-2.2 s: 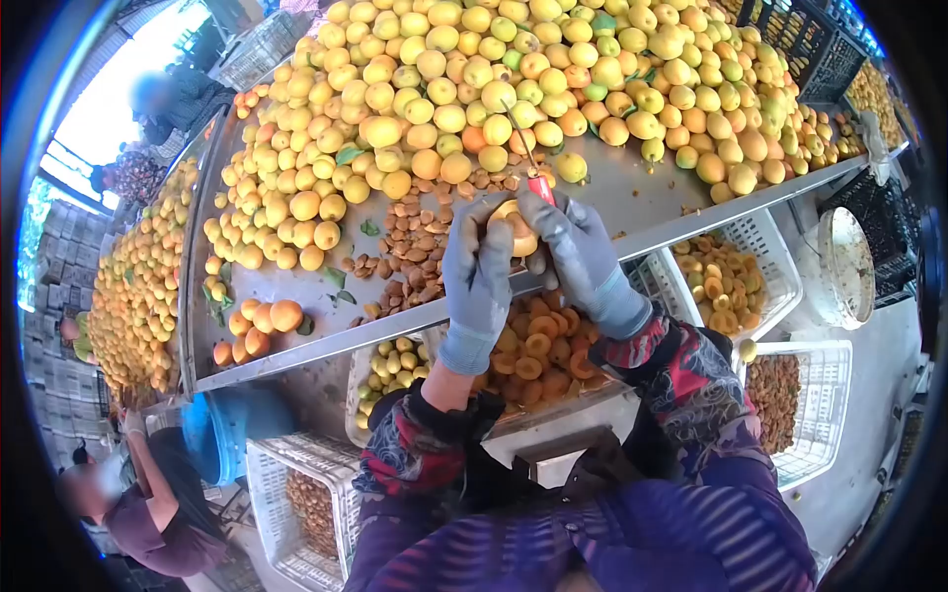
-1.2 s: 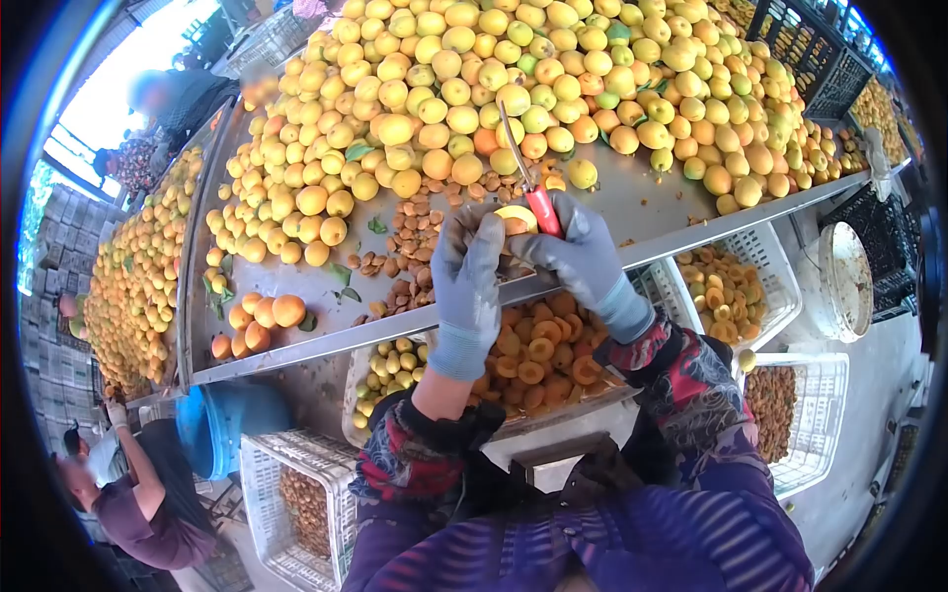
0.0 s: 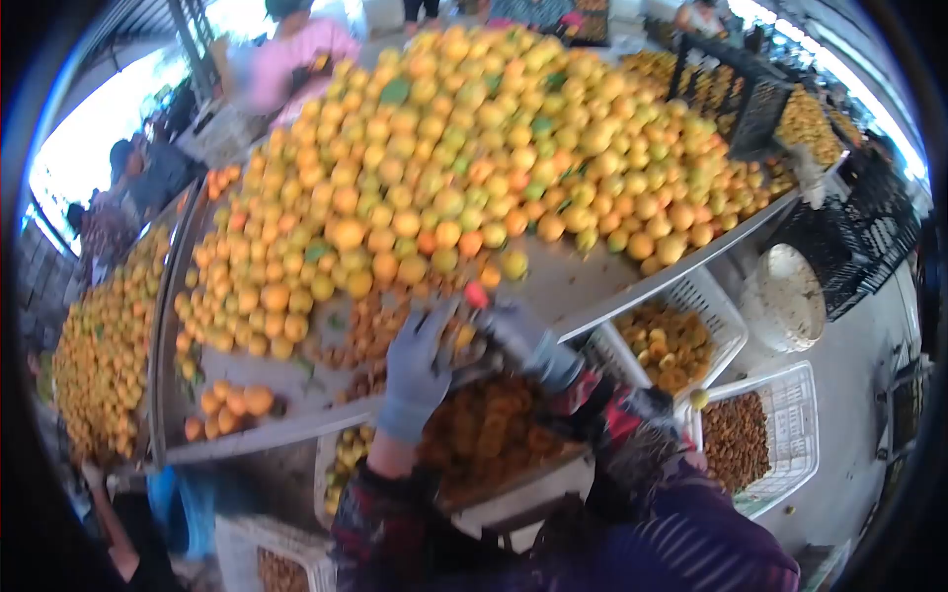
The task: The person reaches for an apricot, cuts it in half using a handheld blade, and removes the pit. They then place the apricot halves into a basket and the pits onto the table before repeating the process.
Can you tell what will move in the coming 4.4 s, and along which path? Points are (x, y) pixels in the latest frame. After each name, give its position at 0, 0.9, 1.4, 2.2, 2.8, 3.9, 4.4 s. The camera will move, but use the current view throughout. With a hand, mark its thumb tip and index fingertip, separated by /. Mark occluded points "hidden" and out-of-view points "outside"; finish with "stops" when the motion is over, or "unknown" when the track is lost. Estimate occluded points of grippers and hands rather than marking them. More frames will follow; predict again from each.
red-handled curved knife: (476, 292) (515, 247) (495, 243) (450, 321) (445, 327) (449, 332) (445, 336)
greenish-yellow apricot: (512, 263) (512, 263) (498, 261) (416, 301) (417, 306) (420, 306) (409, 311)
left hand: (451, 334)/(451, 301) (406, 309)/(403, 309) (431, 314)/(430, 305) (406, 313)/(418, 276) (411, 319)/(421, 280) (396, 319)/(410, 294) (419, 326)/(400, 285)
right hand: (471, 310)/(463, 313) (507, 282)/(511, 281) (507, 282)/(499, 253) (468, 327)/(458, 336) (467, 329)/(478, 360) (466, 344)/(455, 335) (462, 353)/(463, 370)

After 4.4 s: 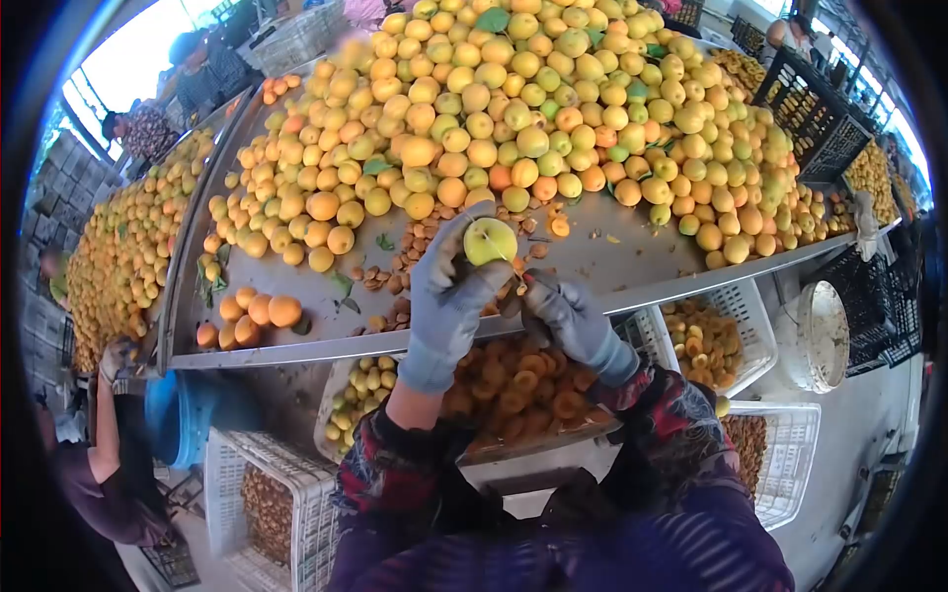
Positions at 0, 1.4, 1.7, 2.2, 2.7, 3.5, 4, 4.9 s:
red-handled curved knife: (521, 278) (522, 268) (522, 269) (513, 264) (547, 233) (536, 267) (730, 252) (754, 339)
greenish-yellow apricot: (489, 243) (501, 246) (482, 240) (484, 233) (515, 251) (526, 282) (541, 274) (558, 284)
left hand: (503, 261)/(488, 212) (492, 265)/(489, 217) (460, 244)/(480, 217) (467, 239)/(488, 219) (487, 267)/(489, 233) (518, 271)/(533, 266) (523, 269)/(546, 243) (539, 295)/(553, 264)
right hand: (537, 300)/(531, 319) (524, 291)/(510, 289) (522, 287)/(520, 290) (517, 299)/(524, 292) (530, 286)/(550, 265) (520, 303)/(540, 258) (714, 273)/(704, 259) (746, 338)/(746, 337)

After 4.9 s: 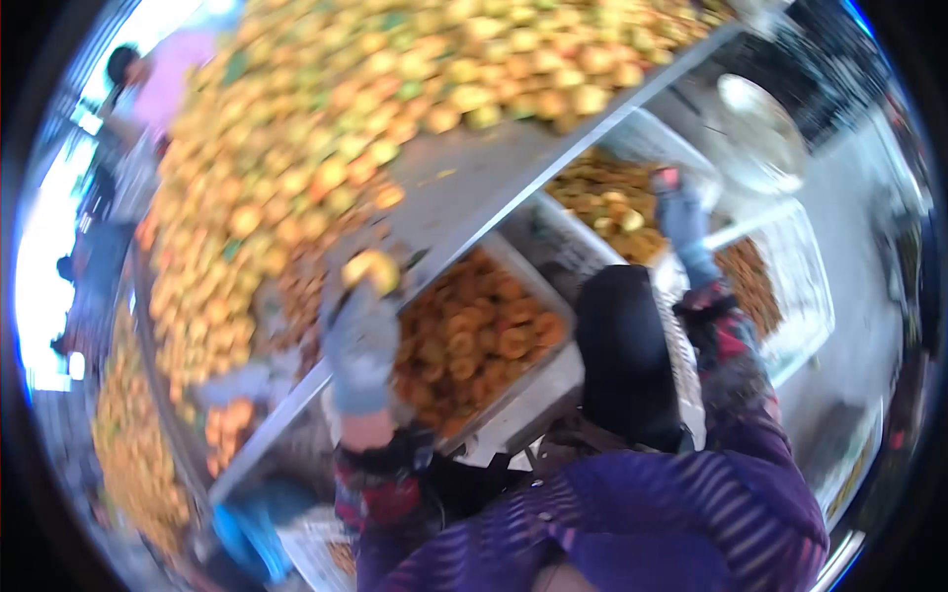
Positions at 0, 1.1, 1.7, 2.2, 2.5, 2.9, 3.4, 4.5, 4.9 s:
red-handled curved knife: (667, 178) (728, 320) (709, 286) (718, 298) (753, 275) (481, 164) (355, 169) (348, 191) (382, 156)
greenish-yellow apricot: (370, 272) (353, 276) (349, 276) (346, 286) (345, 279) (344, 277) (350, 282) (352, 294) (358, 289)
left hand: (357, 294)/(356, 257) (360, 295)/(351, 262) (360, 286)/(343, 263) (360, 291)/(343, 277) (339, 285)/(346, 276) (357, 293)/(338, 256) (366, 297)/(341, 249) (373, 294)/(351, 265) (380, 302)/(355, 264)
right hand: (656, 182)/(657, 180) (718, 315)/(715, 317) (699, 282)/(685, 288) (712, 292)/(698, 296) (741, 268)/(725, 274) (426, 176)/(420, 203) (316, 183)/(313, 214) (315, 213)/(315, 219) (374, 144)/(354, 191)

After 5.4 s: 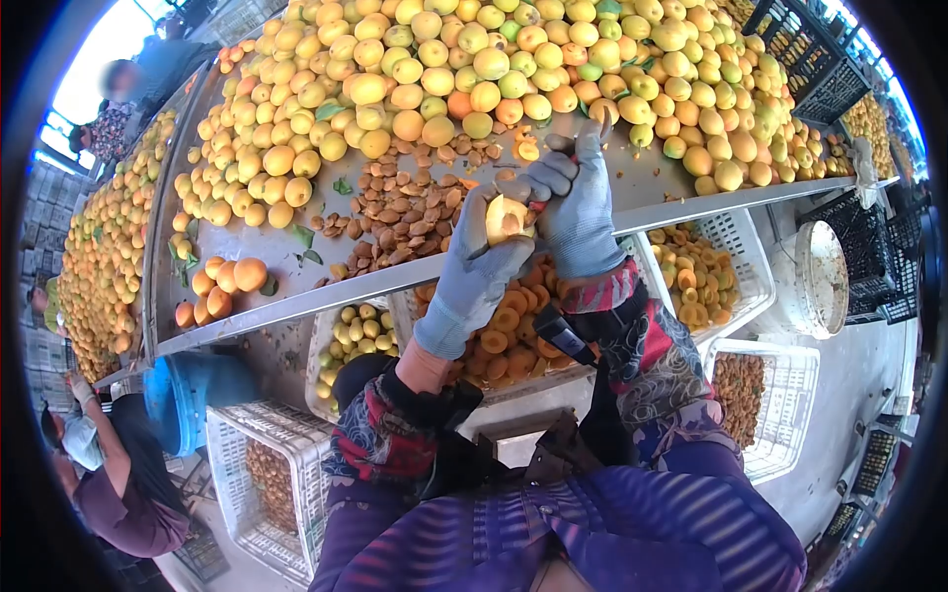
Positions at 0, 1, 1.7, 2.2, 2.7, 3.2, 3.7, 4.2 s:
red-handled curved knife: (601, 136) (613, 145) (583, 164) (615, 152) (612, 142) (497, 171) (476, 191) (467, 177)
greenish-yellow apricot: (508, 219) (504, 215) (508, 204) (531, 195) (491, 195) (466, 200) (463, 224) (457, 223)
left hand: (522, 245)/(507, 191) (524, 236)/(504, 188) (522, 211)/(515, 189) (536, 222)/(531, 192) (489, 207)/(485, 178) (445, 183)/(466, 162) (434, 190)/(459, 183) (427, 190)/(441, 178)
right hand: (602, 125)/(559, 145) (611, 129)/(572, 148) (579, 149)/(557, 157) (621, 129)/(582, 140) (592, 118)/(570, 135) (476, 210)/(487, 186) (464, 224)/(477, 177) (451, 202)/(469, 176)

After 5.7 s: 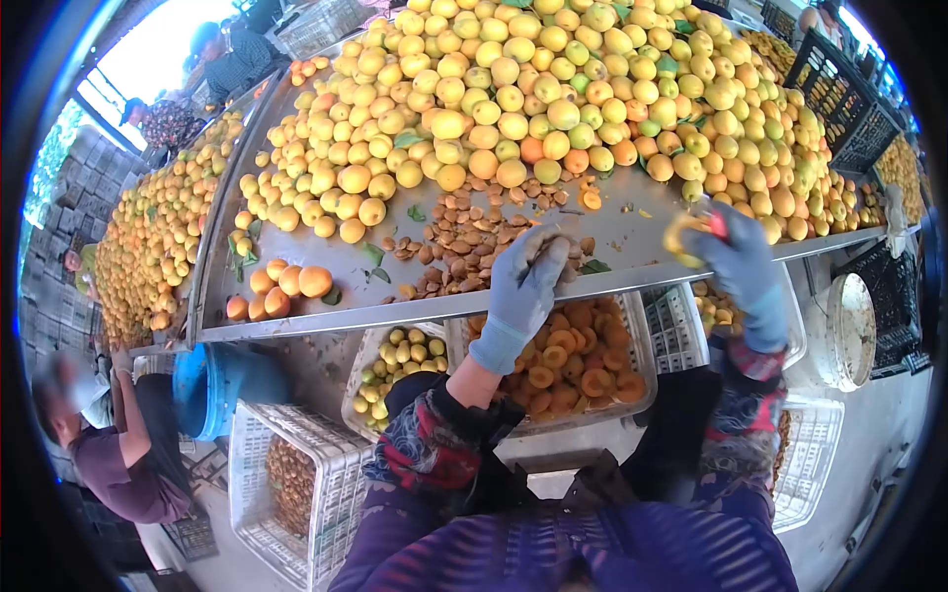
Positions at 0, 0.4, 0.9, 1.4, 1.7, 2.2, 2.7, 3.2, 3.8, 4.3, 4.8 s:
red-handled curved knife: (711, 222) (746, 213) (641, 205) (626, 183) (589, 192) (590, 183) (603, 177) (585, 210) (604, 186) (571, 212) (568, 216)
large yellow apricot: (449, 124) (449, 124) (449, 124) (447, 129) (498, 176) (539, 203) (526, 193) (544, 214) (549, 218) (536, 213) (534, 216)
left hand: (560, 243)/(571, 236) (505, 203)/(511, 188) (461, 140)/(444, 105) (419, 118)/(448, 111) (469, 162)/(502, 154) (559, 232)/(540, 176) (528, 197)/(530, 164) (568, 243)/(544, 182) (559, 238)/(560, 195) (550, 229)/(542, 185) (553, 235)/(544, 192)
right hand: (689, 235)/(694, 230) (725, 226)/(720, 212) (625, 217)/(622, 220) (620, 192)/(601, 192) (587, 207)/(569, 211) (565, 207)/(569, 194) (598, 188)/(594, 202) (571, 231)/(575, 239) (582, 209)/(597, 208) (584, 222)/(560, 251) (567, 234)/(549, 241)

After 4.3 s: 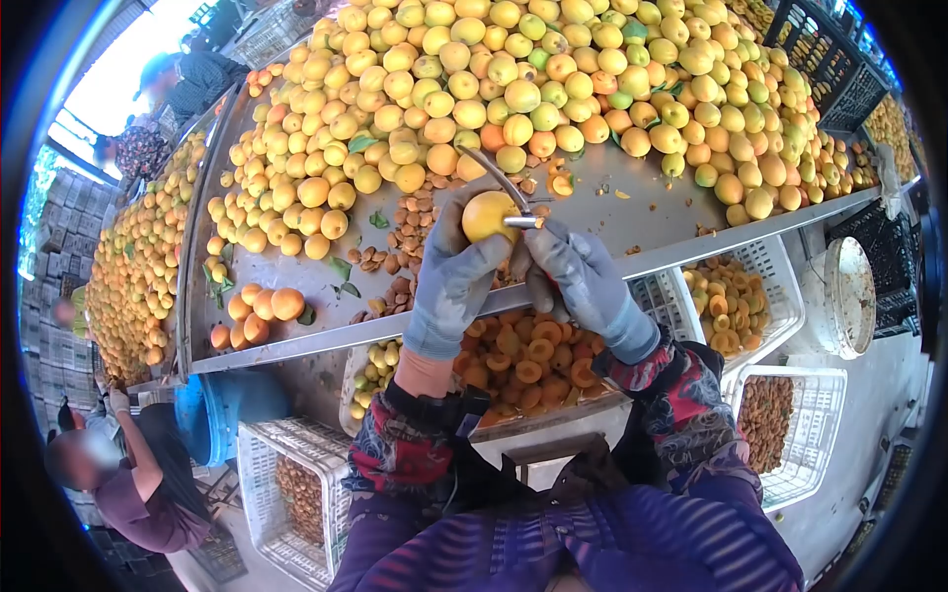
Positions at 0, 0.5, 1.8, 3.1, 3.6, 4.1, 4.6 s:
red-handled curved knife: (527, 218) (526, 220) (517, 239) (502, 244) (499, 252) (503, 251) (494, 256)
large yellow apricot: (490, 219) (487, 224) (467, 212) (455, 207) (450, 212) (446, 211) (456, 222)
left hand: (504, 241)/(494, 187) (507, 247)/(496, 195) (461, 221)/(470, 169) (456, 207)/(440, 171) (420, 195)/(441, 183) (402, 199)/(443, 186) (421, 202)/(461, 205)
right hand: (541, 229)/(520, 261) (526, 242)/(508, 250) (540, 253)/(520, 269) (495, 268)/(511, 272) (495, 277)/(515, 274) stops

